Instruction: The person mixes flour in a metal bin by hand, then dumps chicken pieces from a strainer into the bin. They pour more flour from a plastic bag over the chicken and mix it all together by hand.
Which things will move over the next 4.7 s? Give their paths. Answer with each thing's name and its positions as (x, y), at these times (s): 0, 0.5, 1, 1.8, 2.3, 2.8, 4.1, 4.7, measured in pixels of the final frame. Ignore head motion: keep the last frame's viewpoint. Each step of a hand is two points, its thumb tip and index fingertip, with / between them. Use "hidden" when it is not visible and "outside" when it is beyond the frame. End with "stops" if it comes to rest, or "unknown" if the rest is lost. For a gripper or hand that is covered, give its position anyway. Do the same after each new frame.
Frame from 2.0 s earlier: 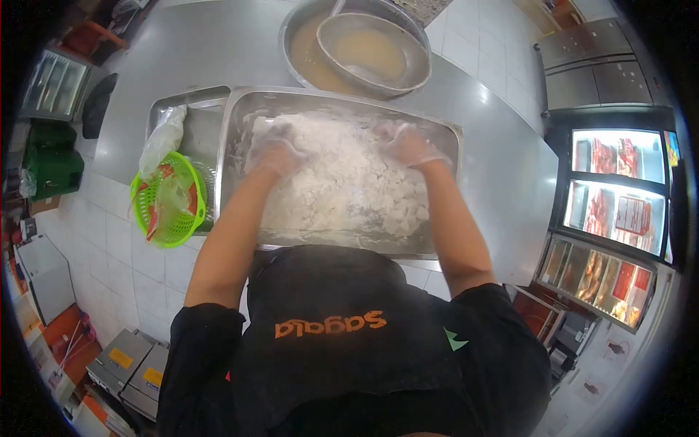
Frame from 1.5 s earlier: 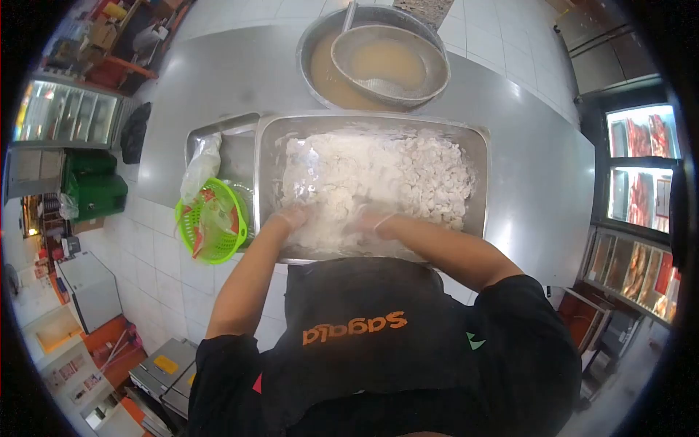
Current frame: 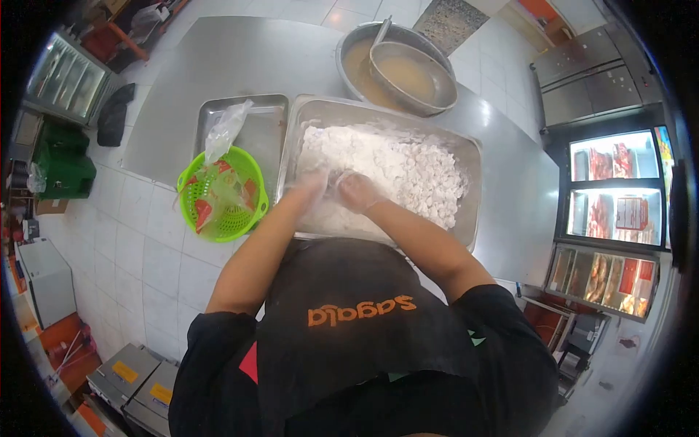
flour-coated chicken pieces: (344, 177) (360, 181) (358, 180) (364, 174) (379, 180) (350, 185) (352, 178) (355, 181)
left hand: (329, 166)/(325, 171) (332, 219)/(325, 212) (336, 217)/(337, 217) (324, 155)/(317, 149) (339, 172)/(323, 171) (344, 203)/(335, 199) (340, 183)/(333, 175) (337, 201)/(340, 197)
right hand: (339, 187)/(339, 178) (376, 167)/(375, 154) (360, 162)/(352, 148) (376, 169)/(372, 163) (411, 166)/(413, 154) (343, 213)/(349, 210) (350, 177)/(350, 168) (366, 192)/(364, 181)

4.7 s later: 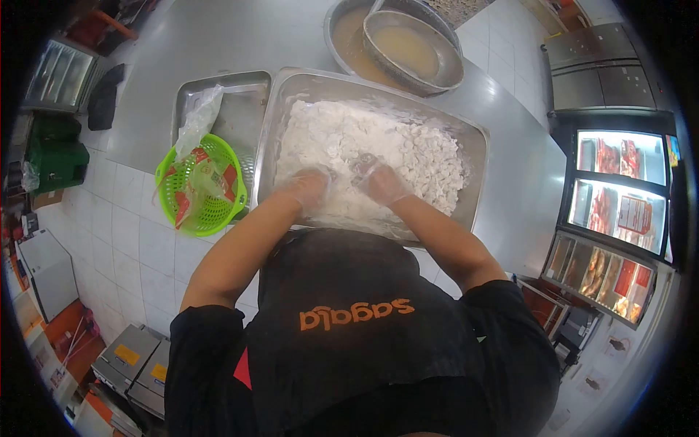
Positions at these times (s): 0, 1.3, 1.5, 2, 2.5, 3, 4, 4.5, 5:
flour-coated chicken pieces: (345, 166) (353, 164) (360, 163) (387, 157) (342, 153) (321, 148) (321, 149) (338, 156) (340, 150)
left hand: (324, 188)/(328, 183) (328, 171)/(325, 161) (325, 167)/(317, 158) (388, 154)/(391, 125) (321, 170)/(310, 164) (299, 164)/(297, 146) (314, 164)/(309, 168) (312, 160)/(308, 155) (333, 164)/(342, 152)
right hand: (358, 178)/(355, 165) (368, 178)/(367, 168) (367, 180)/(371, 168) (456, 140)/(459, 121) (351, 155)/(342, 150) (325, 122)/(323, 119) (321, 139)/(318, 133) (348, 155)/(344, 148) (339, 159)/(338, 145)

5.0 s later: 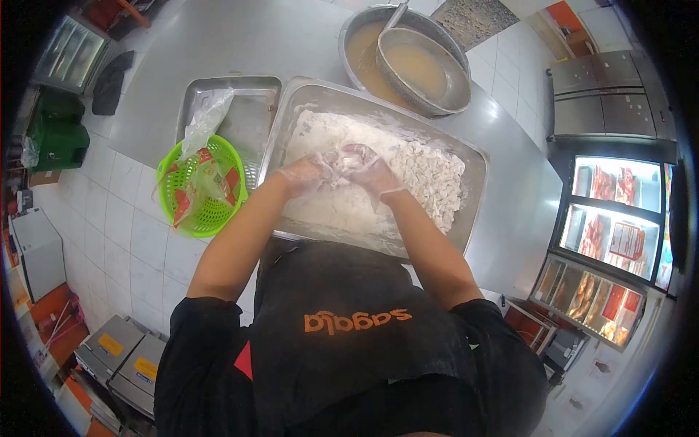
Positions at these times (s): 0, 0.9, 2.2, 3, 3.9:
flour-coated chicken pieces: (344, 164) (346, 172) (338, 162) (357, 177) (365, 176)
left hand: (337, 178)/(347, 167) (321, 182)/(313, 171) (316, 173)/(314, 172) (323, 148)/(331, 149) (324, 179)/(318, 171)
right hand: (342, 173)/(342, 159) (359, 175)/(356, 170) (343, 143)/(340, 141) (374, 205)/(371, 195) (413, 168)/(410, 162)

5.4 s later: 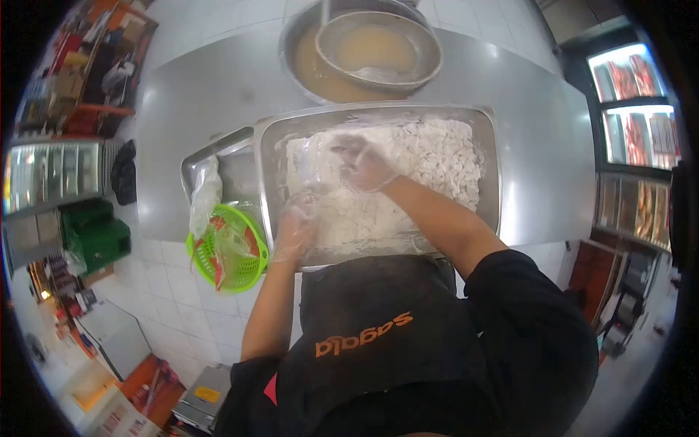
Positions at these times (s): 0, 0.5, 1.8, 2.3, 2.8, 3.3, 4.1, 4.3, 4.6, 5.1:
flour-coated chicken pieces: (341, 177) (351, 187) (345, 190) (340, 202) (328, 188) (361, 181) (373, 179) stops
left hand: (313, 208)/(310, 196) (322, 220)/(310, 209) (325, 201)/(319, 184) (312, 206)/(313, 198) (298, 183)/(320, 185) (331, 208)/(323, 205) (333, 205)/(334, 203) (327, 200)/(324, 190) (328, 193)/(326, 184) (326, 190)/(323, 184)
right hand: (343, 163)/(337, 146) (354, 163)/(357, 155) (357, 194)/(354, 184) (354, 219)/(352, 212) (328, 197)/(330, 178) (374, 173)/(376, 169) (394, 171)/(396, 165) (422, 152)/(427, 143) (397, 162)/(395, 156) (439, 144)/(436, 134)

